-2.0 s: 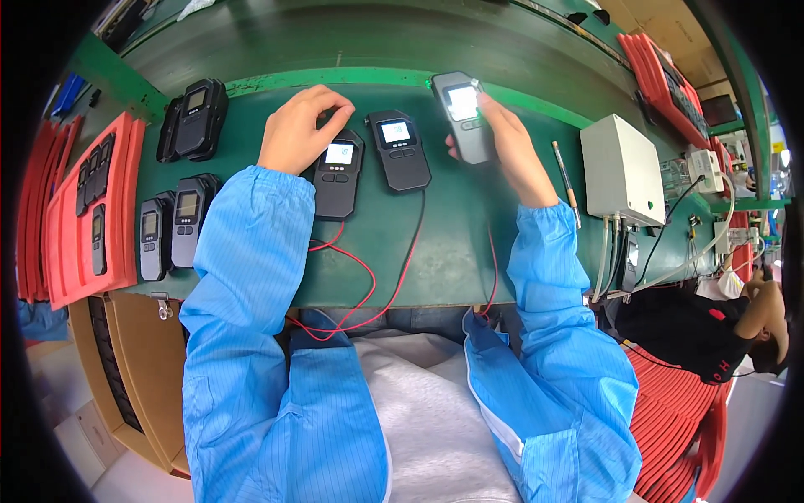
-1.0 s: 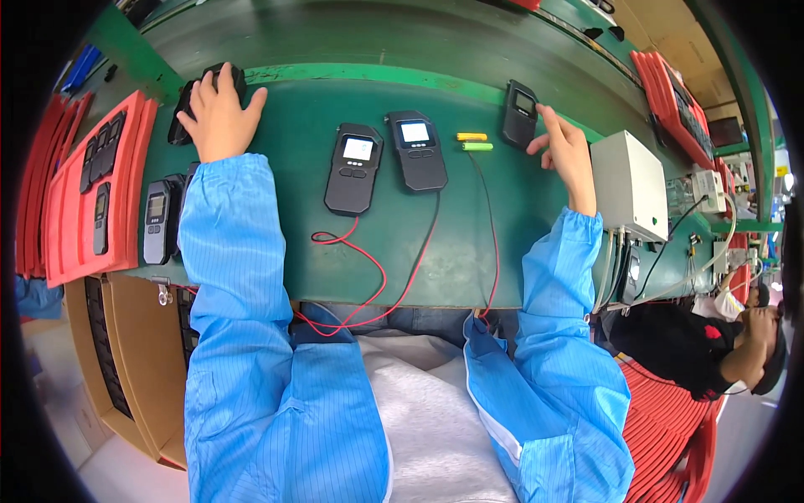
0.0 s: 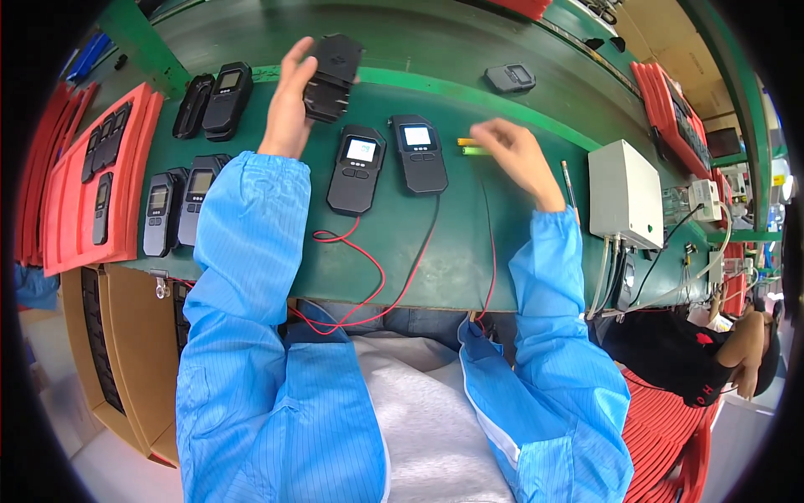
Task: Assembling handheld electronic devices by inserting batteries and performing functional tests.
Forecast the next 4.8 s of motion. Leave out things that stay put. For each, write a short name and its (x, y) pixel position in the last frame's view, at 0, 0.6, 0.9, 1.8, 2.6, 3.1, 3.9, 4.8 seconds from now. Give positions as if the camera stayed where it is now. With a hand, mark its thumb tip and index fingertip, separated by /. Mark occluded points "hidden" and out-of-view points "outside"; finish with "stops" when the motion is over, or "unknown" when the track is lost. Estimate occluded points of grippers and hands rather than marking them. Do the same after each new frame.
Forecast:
black handheld tester: (330, 79) (405, 111) (408, 108) (424, 116) (476, 116) (474, 114) (459, 122) (454, 113)
wired yellow-green dummy battery pack: (472, 146) (437, 133) (442, 138) hidden hidden hidden hidden hidden
left hand: (323, 59)/(310, 37) (425, 140)/(389, 66) (422, 142)/(390, 63) (440, 170)/(403, 68) (368, 109)/(372, 94) (378, 121)/(382, 110) (384, 126)/(390, 117) (398, 131)/(393, 116)
right hand: (481, 131)/(485, 132) (437, 138)/(442, 114) (427, 153)/(443, 117) (423, 163)/(447, 122) (488, 123)/(488, 105) (485, 121)/(489, 104) (462, 131)/(474, 103) (430, 156)/(452, 107)

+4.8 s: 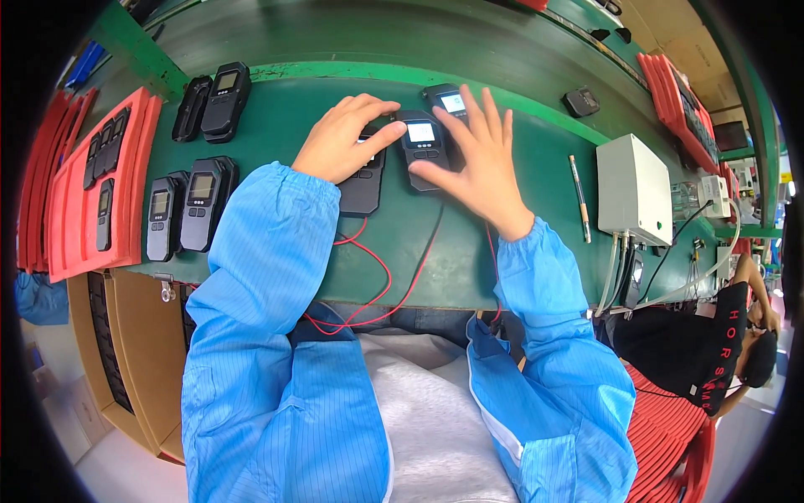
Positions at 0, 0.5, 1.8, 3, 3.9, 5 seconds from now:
black handheld tester: (362, 180) (362, 180) (362, 180) (362, 180) (366, 184) (380, 146)
black handheld tester: (425, 151) (427, 138) (453, 127) (421, 150) stops
black handheld tester: (452, 113) (452, 113) hidden (475, 119) stops
left hand: (398, 127)/(392, 111) (422, 139)/(419, 106) (376, 88)/(387, 93) (399, 119)/(397, 120) (376, 171)/(374, 143) (383, 98)/(385, 94)
right hand: (432, 152)/(453, 100) (408, 184)/(415, 125) (444, 145)/(446, 127) (467, 130)/(477, 102) (448, 139)/(450, 118) (445, 141)/(443, 125)

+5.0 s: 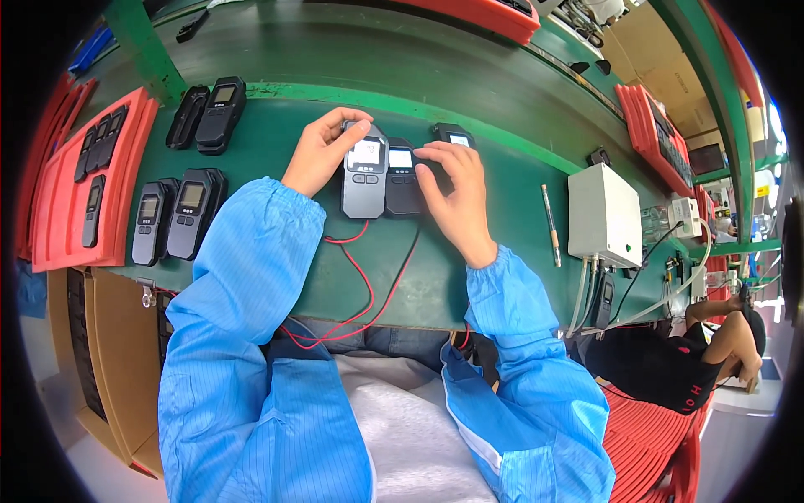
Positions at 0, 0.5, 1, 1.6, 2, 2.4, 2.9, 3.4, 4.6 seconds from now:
left hand: (368, 126)/(371, 123) (368, 129)/(372, 127) (371, 133)/(375, 131) (376, 142)/(378, 139) (374, 142)/(377, 138) (375, 142)/(377, 139) (372, 141)/(370, 137) (365, 134)/(362, 127) (348, 124)/(360, 118)
right hand: (424, 170)/(422, 155) (424, 170)/(424, 156) (419, 174)/(418, 161) (421, 170)/(420, 153) (419, 172)/(418, 154) (418, 174)/(417, 156) (418, 173)/(415, 159) (418, 172)/(414, 162) (453, 154)/(455, 139)

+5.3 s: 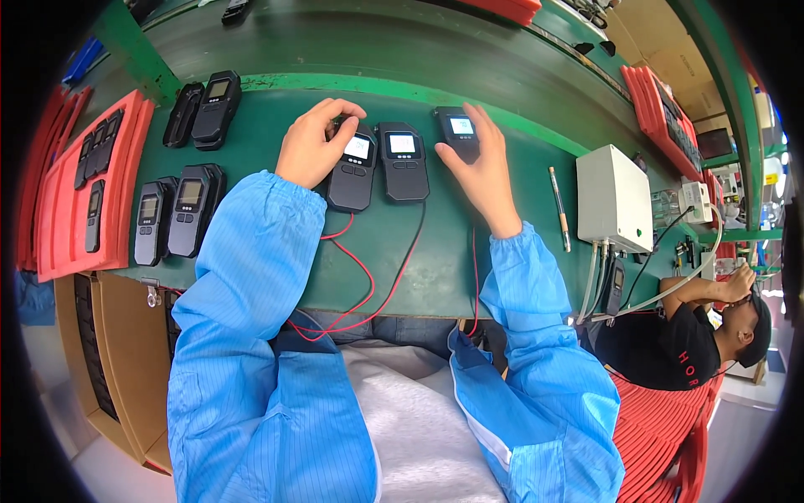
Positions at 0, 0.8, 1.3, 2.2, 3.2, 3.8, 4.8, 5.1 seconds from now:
black handheld tester: (236, 9) (236, 9) (236, 9) (249, 4) (311, 18) (296, 117) (279, 126) (279, 126)
left hand: (353, 120)/(356, 117) (354, 121)/(358, 119) (363, 131)/(365, 119) (278, 22)/(264, 9) (319, 17)/(310, 8) (304, 114)/(311, 81) (391, 171)/(371, 115) (396, 187)/(390, 128)
right hand: (443, 147)/(470, 108) (440, 151)/(470, 107) (441, 148)/(467, 109) (468, 122)/(461, 120) (481, 118)/(468, 125) (444, 137)/(466, 114) (440, 155)/(461, 111) (453, 157)/(473, 111)

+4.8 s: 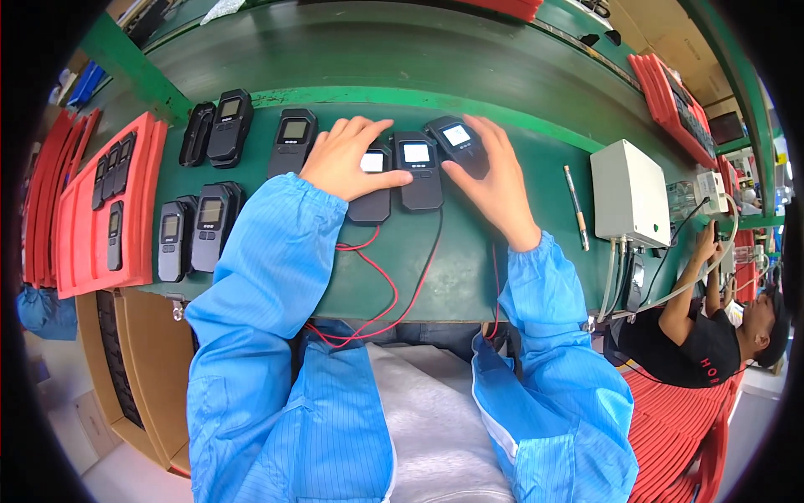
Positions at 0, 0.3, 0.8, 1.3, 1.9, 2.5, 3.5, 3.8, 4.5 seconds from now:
black handheld tester: (369, 180) (369, 180) (376, 187) (419, 179) (457, 170) (378, 67) (472, 77) stops
black handheld tester: (460, 147) (473, 146) (480, 148) stops
black handheld tester: (291, 143) (291, 143) (291, 143) (291, 143) (291, 143) hidden (387, 151) (391, 149) (384, 140)
wired yellow-green dummy battery pack: hidden hidden hidden hidden hidden (425, 154) (420, 167) (415, 184) hidden
left hand: (407, 181)/(383, 126) (413, 197)/(403, 138) (385, 202)/(374, 146) (418, 190)/(407, 133) (432, 170)/(416, 113) (375, 37)/(360, 25) (386, 157)/(378, 85) (399, 173)/(381, 93) (410, 172)/(392, 108)
right hand: (454, 163)/(471, 117) (467, 163)/(484, 117) (454, 163)/(471, 119) (400, 226)/(407, 194) (400, 202)/(415, 164) (448, 154)/(417, 136) (422, 184)/(428, 145) (403, 207)/(416, 156) (403, 208)/(404, 168)

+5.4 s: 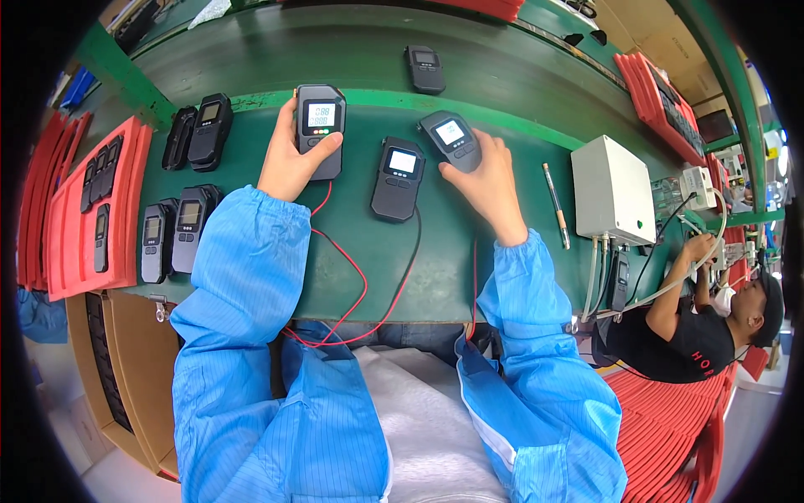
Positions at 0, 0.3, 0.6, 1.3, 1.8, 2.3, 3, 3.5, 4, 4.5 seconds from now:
black handheld tester: (454, 142) (470, 129) (388, 132) (357, 150) (295, 33) (323, 58) stops
black handheld tester: (209, 130) (209, 130) (209, 130) (209, 130) (209, 130) (230, 124) (260, 118) (379, 128) (389, 136) (409, 145)
wired yellow-green dummy battery pack: hidden hidden hidden hidden (467, 111) (449, 119) (423, 134) (405, 148) (413, 157) hidden
left hand: (339, 133)/(316, 98) (320, 127)/(301, 86) (382, 168)/(378, 133) (410, 203)/(374, 129) (320, 46)/(278, 37) (251, 109)/(228, 76) (268, 113)/(251, 56) (378, 146)/(357, 65) (402, 177)/(384, 83) (413, 176)/(384, 86)
right hand: (442, 165)/(479, 129) (452, 134)/(455, 122) (426, 155)/(403, 128) (399, 195)/(403, 163) (474, 124)/(479, 114) (465, 126)/(461, 122) (441, 135)/(440, 129) (414, 163)/(427, 141) (399, 187)/(422, 134) (398, 186)/(413, 135)

